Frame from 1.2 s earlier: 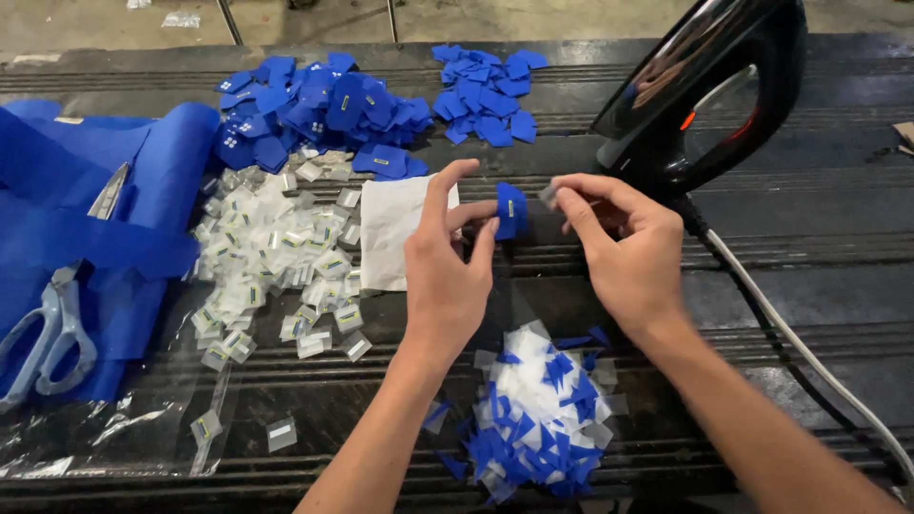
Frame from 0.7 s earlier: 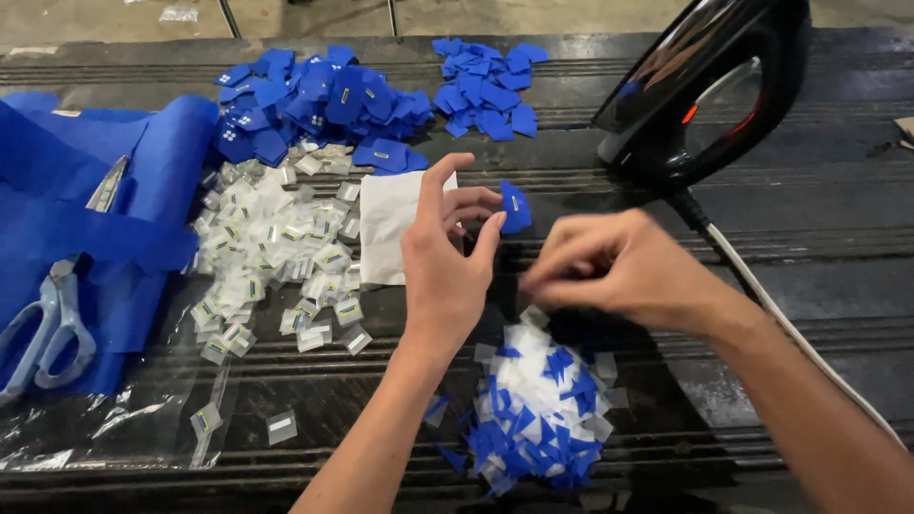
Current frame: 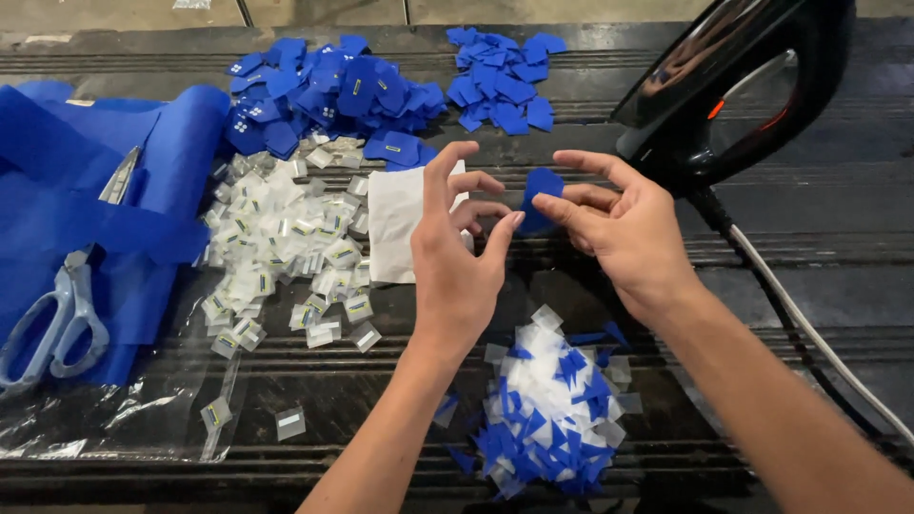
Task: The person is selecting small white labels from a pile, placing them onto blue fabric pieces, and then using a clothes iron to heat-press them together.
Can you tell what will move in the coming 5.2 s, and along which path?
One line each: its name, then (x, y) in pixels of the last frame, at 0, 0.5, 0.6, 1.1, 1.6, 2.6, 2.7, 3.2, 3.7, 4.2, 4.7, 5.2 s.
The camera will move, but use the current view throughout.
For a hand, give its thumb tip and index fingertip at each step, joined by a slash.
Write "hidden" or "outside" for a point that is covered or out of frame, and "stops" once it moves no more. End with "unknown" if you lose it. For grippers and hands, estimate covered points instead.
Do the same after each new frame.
blue fabric piece with label: (540, 200) (542, 199) (543, 200) (539, 200) (545, 206) (544, 203) (547, 200) (554, 189) (555, 192) (446, 133) (340, 76) hidden
left hand: (513, 215)/(473, 146) (516, 213)/(473, 144) (516, 214)/(475, 144) (513, 216)/(472, 144) (521, 221)/(482, 149) (519, 218)/(477, 147) (519, 218)/(478, 147) (505, 163)/(460, 69) (541, 197)/(544, 174) (372, 102)/(383, 89) (350, 80)/(338, 72) (532, 194)/(510, 220)
right hand: (539, 198)/(558, 153) (535, 200)/(557, 154) (536, 199)/(557, 160) (536, 208)/(555, 162) (550, 194)/(565, 157) (549, 192)/(556, 163) (535, 211)/(553, 165) (549, 196)/(550, 194) (561, 189)/(554, 185) (571, 181)/(544, 187) (561, 191)/(539, 192) (550, 202)/(532, 207)

